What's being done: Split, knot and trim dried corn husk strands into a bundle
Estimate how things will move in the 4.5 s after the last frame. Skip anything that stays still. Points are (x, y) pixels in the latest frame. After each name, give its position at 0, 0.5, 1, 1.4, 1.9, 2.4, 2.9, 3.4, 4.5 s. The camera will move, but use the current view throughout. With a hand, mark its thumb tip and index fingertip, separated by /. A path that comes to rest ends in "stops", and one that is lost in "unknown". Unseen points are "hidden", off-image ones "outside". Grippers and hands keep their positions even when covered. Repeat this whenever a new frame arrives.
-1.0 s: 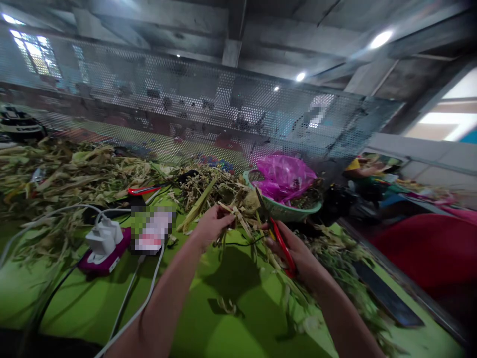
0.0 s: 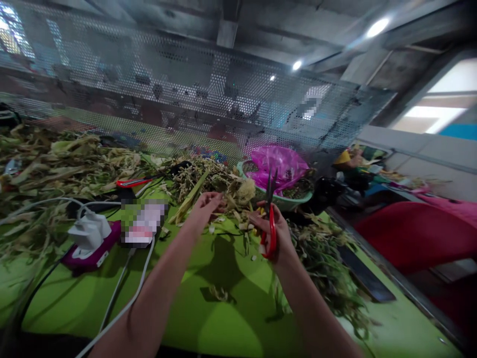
red and yellow handled scissors: (271, 221) (267, 221) (286, 247) (283, 248) (283, 248) (264, 263) (264, 263) (265, 254) (274, 252)
dried corn husk strand bundle: (236, 210) (245, 215) (236, 212) (237, 212) (237, 212) (236, 212) (236, 211) (236, 212) (244, 221)
left hand: (223, 195)/(223, 197) (242, 218)/(236, 215) (228, 202)/(223, 202) (234, 207)/(228, 206) (234, 207)/(229, 206) (233, 209)/(233, 203) (230, 210)/(234, 199) (230, 209)/(232, 203) (242, 218)/(242, 216)
right hand: (252, 216)/(260, 206) (253, 215)/(257, 206) (270, 245)/(267, 236) (264, 245)/(263, 241) (265, 247)/(267, 247) (267, 243)/(262, 235) (246, 231)/(244, 227) (279, 267)/(266, 244) (263, 246)/(254, 228)

